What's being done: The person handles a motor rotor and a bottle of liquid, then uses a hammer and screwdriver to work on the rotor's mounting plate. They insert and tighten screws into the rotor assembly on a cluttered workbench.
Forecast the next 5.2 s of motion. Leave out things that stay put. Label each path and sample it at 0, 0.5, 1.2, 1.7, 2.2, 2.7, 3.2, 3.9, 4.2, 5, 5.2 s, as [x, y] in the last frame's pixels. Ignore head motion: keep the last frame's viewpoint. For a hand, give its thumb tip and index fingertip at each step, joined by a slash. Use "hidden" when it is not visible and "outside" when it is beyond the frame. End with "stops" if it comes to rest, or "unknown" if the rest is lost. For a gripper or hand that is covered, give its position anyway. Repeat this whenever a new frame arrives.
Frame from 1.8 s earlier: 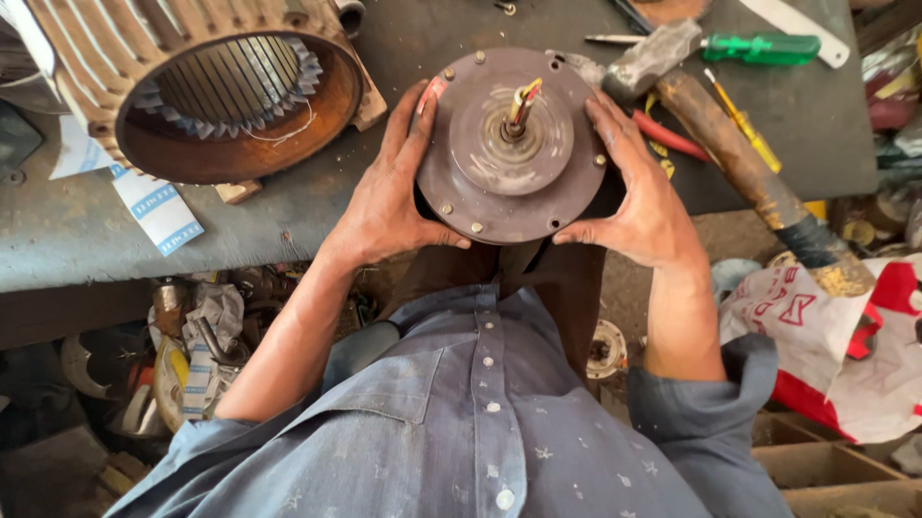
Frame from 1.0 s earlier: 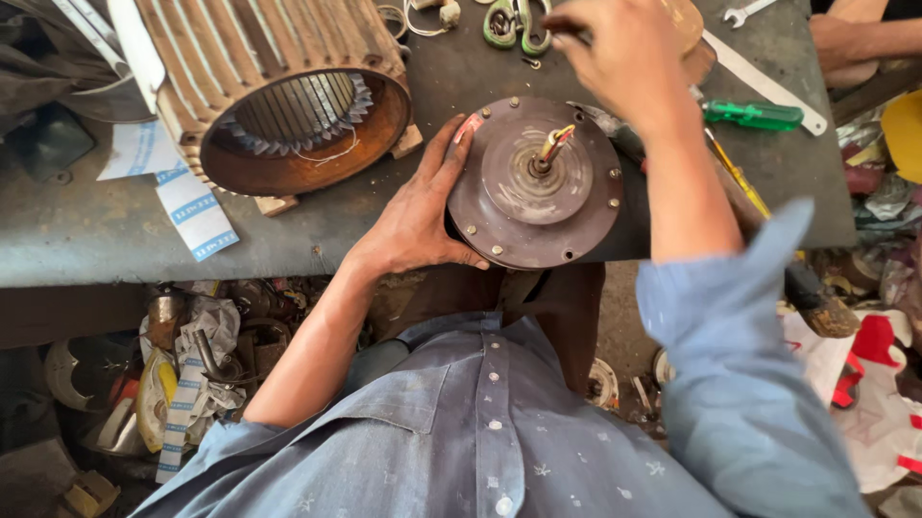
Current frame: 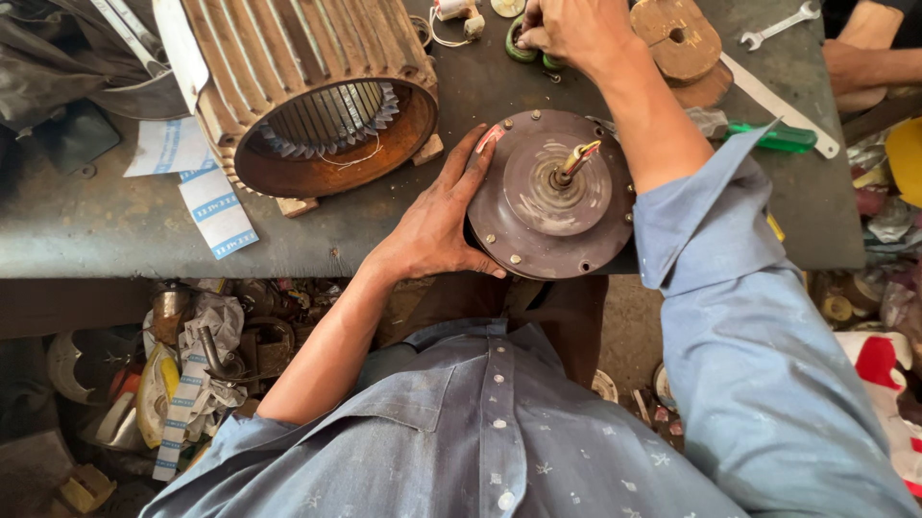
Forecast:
round brown motor rotor assembly with shaft: [552, 193] [551, 192] [552, 193] [552, 195] [537, 202] [513, 231] [508, 236] [511, 229] [514, 221] [519, 212] [519, 211]
small metal screw: hidden hidden hidden hidden hidden [594, 288] [561, 305] [530, 305] [528, 304] [533, 297] hidden
left hand: [499, 283]/[496, 129] [500, 282]/[495, 129] [502, 281]/[496, 131] [500, 278]/[494, 133] [487, 293]/[476, 147] [460, 330]/[450, 181] [453, 332]/[442, 185] [459, 310]/[448, 180] [467, 301]/[455, 174] [474, 287]/[465, 158] [473, 283]/[466, 155]

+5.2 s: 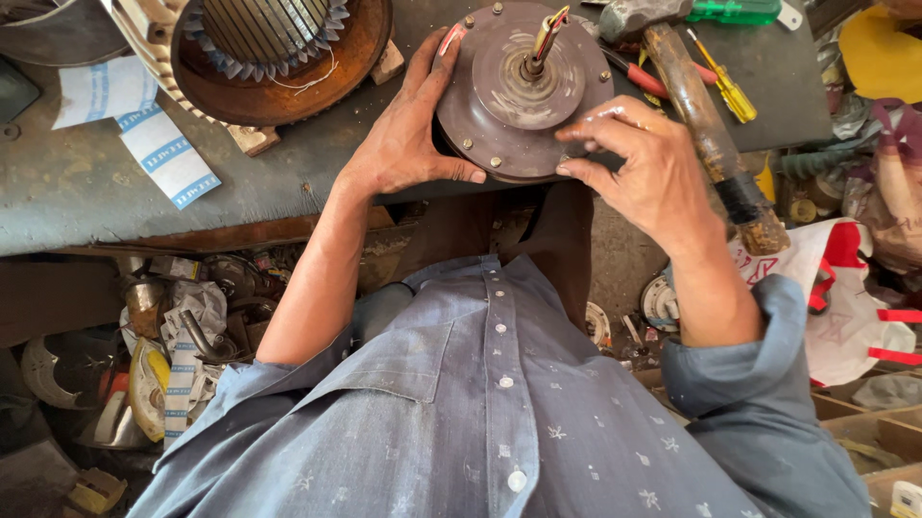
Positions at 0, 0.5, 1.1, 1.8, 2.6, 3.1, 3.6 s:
round brown motor rotor assembly with shaft: [524, 89] [524, 86] [525, 82] [526, 94] [534, 97] [541, 102] [538, 107]
small metal screw: hidden hidden hidden [590, 149] [598, 112] stops
left hand: [481, 187]/[455, 27] [480, 182]/[453, 24] [480, 177]/[457, 18] [479, 196]/[452, 29] [502, 201]/[445, 45] [511, 209]/[446, 50] [509, 221]/[449, 56]
right hand: [563, 172]/[565, 138] [561, 161]/[571, 127] [560, 155]/[573, 126] [563, 168]/[579, 150] [606, 131]/[614, 110] outside outside

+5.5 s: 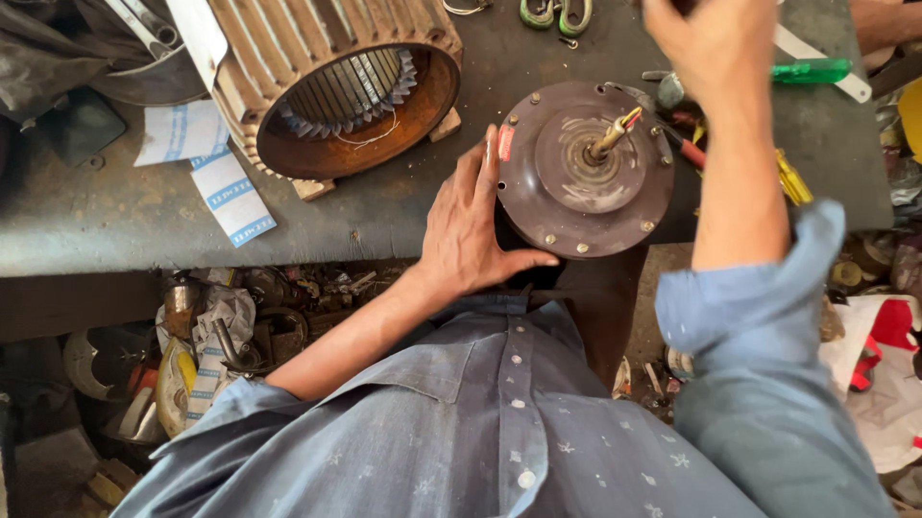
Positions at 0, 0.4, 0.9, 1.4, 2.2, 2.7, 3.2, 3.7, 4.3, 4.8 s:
round brown motor rotor assembly with shaft: [586, 168] [594, 165] [597, 157] [591, 154] [596, 156] [596, 155] stops
small metal screw: hidden [687, 149] [555, 208] [562, 217] [572, 231] [572, 230] [568, 232] stops
left hand: [551, 266]/[488, 129] [553, 256]/[509, 116] [557, 235]/[523, 108] [568, 241]/[530, 141] [568, 244]/[535, 144] [567, 243]/[535, 143] [568, 245]/[532, 142] [564, 245]/[529, 140] [564, 244]/[525, 138] [560, 243]/[522, 137]
right hand: [674, 27]/[667, 1] [700, 147]/[703, 127] [563, 213]/[563, 187] [578, 230]/[577, 212] [580, 232]/[582, 209] [579, 232]/[584, 208] [577, 232]/[582, 217] [571, 233]/[588, 215] [572, 228]/[584, 211] [564, 228]/[579, 209]

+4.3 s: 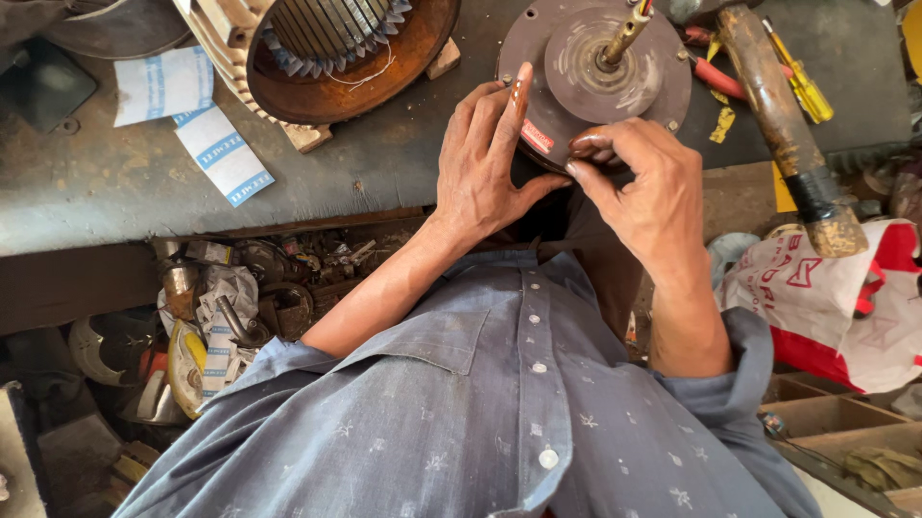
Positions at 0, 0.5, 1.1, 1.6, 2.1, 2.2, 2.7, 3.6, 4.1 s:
left hand: [566, 185]/[524, 69] [562, 183]/[519, 68] [557, 186]/[515, 70] [551, 185]/[510, 72] [548, 180]/[504, 66] [556, 193]/[533, 89] [884, 353]/outside [587, 222]/[637, 162] [529, 183]/[518, 59]
right hand: [575, 165]/[586, 145] [566, 166]/[580, 144] [560, 169]/[572, 147] [555, 167]/[566, 151] [552, 167]/[564, 146] [574, 152]/[591, 121] [920, 16]/outside outside outside

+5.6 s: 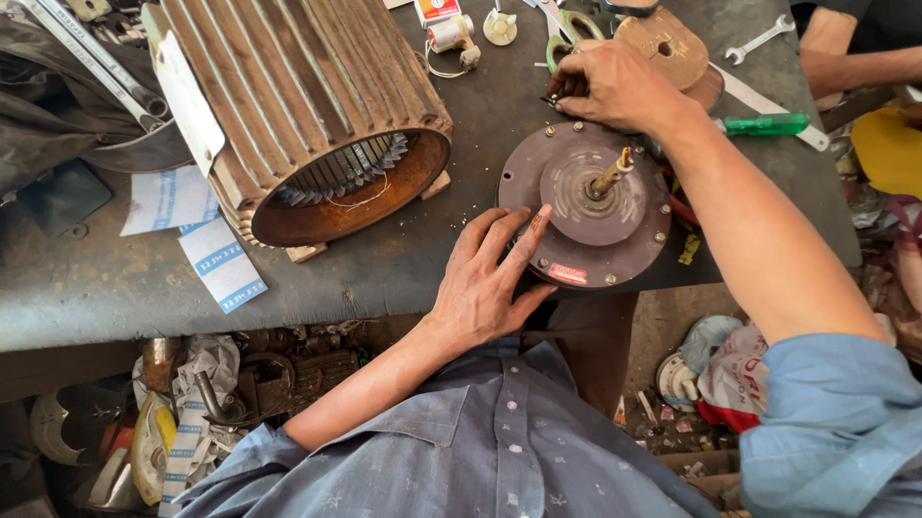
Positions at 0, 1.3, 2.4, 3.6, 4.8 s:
small metal screw: [550, 99] hidden [535, 267] [607, 240] [605, 159]
green-handled scissors: [563, 26] [586, 88] stops
left hand: [546, 291]/[547, 208] [526, 244]/[498, 168] [522, 266]/[506, 198] [532, 257]/[513, 145] [551, 262]/[560, 120]
right hand: [564, 106]/[558, 88] [678, 121]/[673, 111] [547, 275]/[556, 268] [607, 243]/[614, 230] [620, 167]/[618, 156]

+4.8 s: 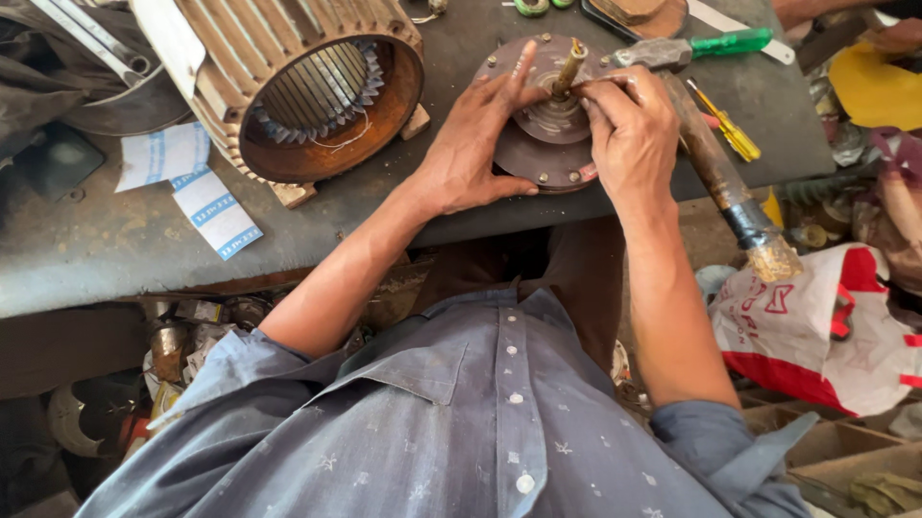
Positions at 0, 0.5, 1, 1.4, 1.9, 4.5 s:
round brown motor rotor assembly with shaft: [552, 112] [550, 109] [548, 109] [546, 95] [551, 96] hidden
small metal screw: [575, 91] [590, 87] [605, 84] [591, 43] hidden hidden
left hand: [534, 200]/[525, 48] [542, 195]/[514, 42] [562, 88]/outside [567, 56]/[567, 4] [577, 43]/[585, 12] unknown
right hand: [589, 97]/[586, 85] [612, 99]/[616, 82] [608, 92]/[615, 79] [603, 46]/[605, 32] [616, 36]/[616, 18] [509, 170]/[509, 136]

